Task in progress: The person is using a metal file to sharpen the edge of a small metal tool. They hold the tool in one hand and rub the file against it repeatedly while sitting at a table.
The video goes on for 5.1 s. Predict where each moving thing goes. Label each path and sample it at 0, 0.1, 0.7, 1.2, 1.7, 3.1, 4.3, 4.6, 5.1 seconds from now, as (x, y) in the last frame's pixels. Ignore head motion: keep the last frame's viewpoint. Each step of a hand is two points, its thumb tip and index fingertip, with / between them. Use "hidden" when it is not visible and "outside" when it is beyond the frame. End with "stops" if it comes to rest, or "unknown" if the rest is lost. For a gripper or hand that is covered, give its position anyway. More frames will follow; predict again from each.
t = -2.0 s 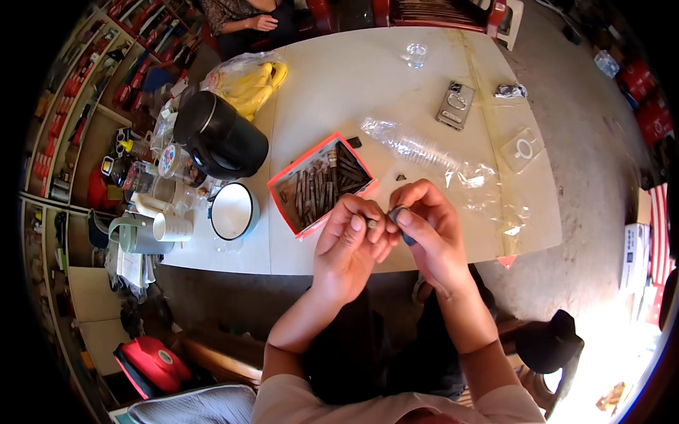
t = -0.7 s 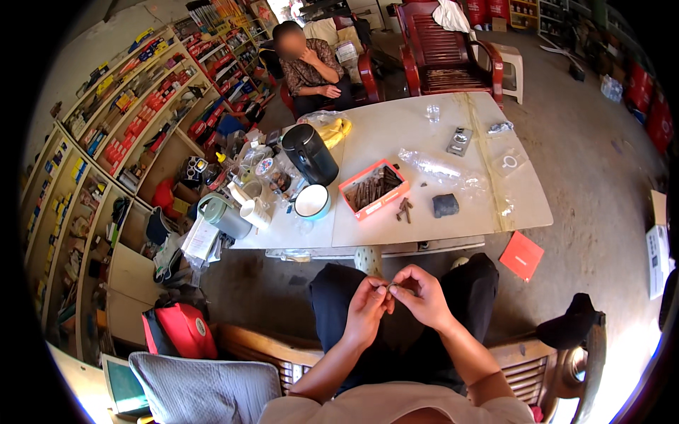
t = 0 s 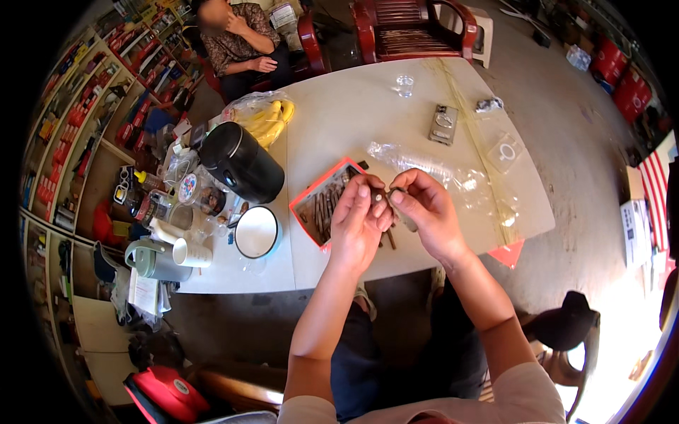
small cylindrical metal tool bit: (377, 196) (372, 179) (388, 170) (387, 174) (380, 176) (381, 174) stops
small folded piece of sandpaper: (394, 196) (390, 177) (395, 171) (392, 176) (386, 176) (388, 176) stops
left hand: (359, 185)/(377, 187) (355, 170)/(371, 173) (377, 161)/(387, 167) (378, 164)/(382, 173) (373, 168)/(374, 178) (374, 162)/(381, 169) stops
right hand: (396, 195)/(395, 189) (391, 177)/(389, 174) (396, 170)/(399, 171) (390, 175)/(395, 175) (385, 175)/(390, 179) (388, 178)/(394, 176) stops

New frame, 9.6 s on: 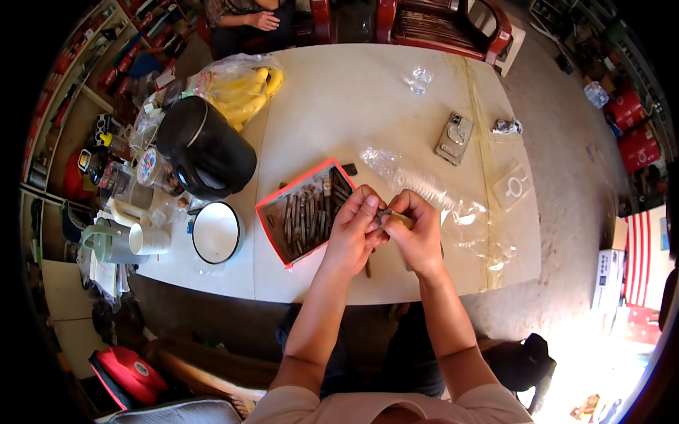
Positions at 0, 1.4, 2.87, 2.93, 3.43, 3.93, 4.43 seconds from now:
small cylindrical metal tool bit: (379, 214) (373, 216) (370, 211) (368, 212) (362, 221) (364, 228) (356, 224)
small folded piece of sandpaper: (396, 218) (389, 220) (399, 210) (400, 213) (403, 208) (408, 214) (397, 195)
left hand: (371, 195)/(376, 210) (370, 195)/(371, 209) (359, 191)/(372, 204) (357, 194)/(370, 206) (375, 224)/(387, 215) (388, 229)/(386, 209) (390, 226)/(387, 211)
right hand: (385, 217)/(396, 219) (381, 217)/(389, 219) (405, 200)/(406, 202) (406, 202)/(406, 203) (408, 214)/(418, 203) (401, 222)/(409, 217) (402, 216)/(404, 207)

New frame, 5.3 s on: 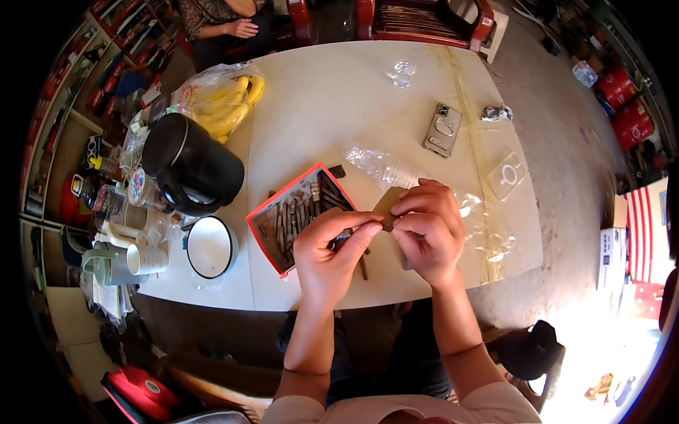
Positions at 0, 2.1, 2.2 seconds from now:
small cylindrical metal tool bit: (341, 236) (349, 220) (349, 219)
left hand: (373, 224)/(372, 216) (366, 209)/(370, 202) (361, 207)/(367, 199)
right hand: (389, 222)/(402, 222) (384, 210)/(390, 201) (387, 208)/(391, 200)

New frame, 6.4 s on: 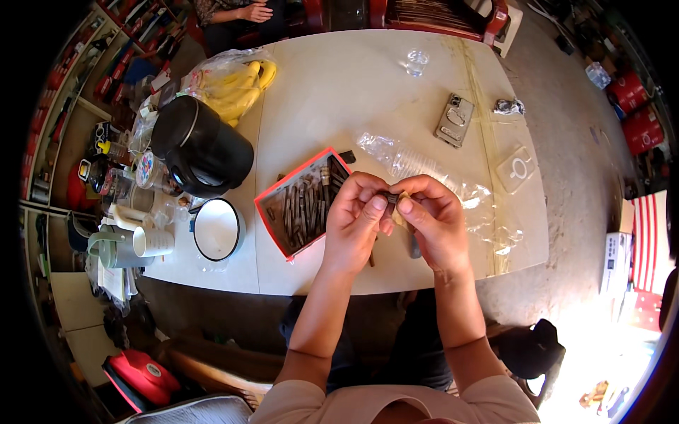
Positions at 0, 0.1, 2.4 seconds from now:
right hand: (402, 202)/(396, 190) (400, 202)/(393, 191) (403, 182)/(388, 192)

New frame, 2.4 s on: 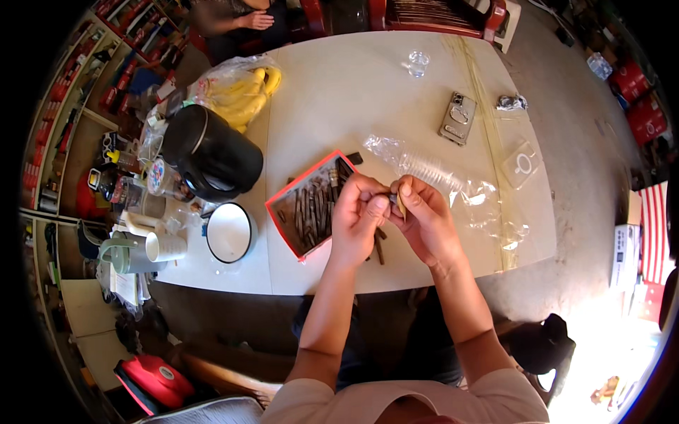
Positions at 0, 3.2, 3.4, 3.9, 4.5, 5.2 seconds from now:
small folded piece of sandpaper: (401, 202) (391, 233) (393, 232) (394, 231) (393, 231) (382, 224)
left hand: (385, 197)/(382, 193) (381, 198)/(384, 202) (380, 199)/(383, 203) (381, 196)/(384, 202) (380, 201)/(382, 203) (369, 189)/(375, 192)
right hand: (411, 181)/(396, 191) (390, 215)/(406, 221) (390, 214)/(406, 220) (390, 212)/(407, 217) (389, 215)/(406, 220) (384, 208)/(400, 214)

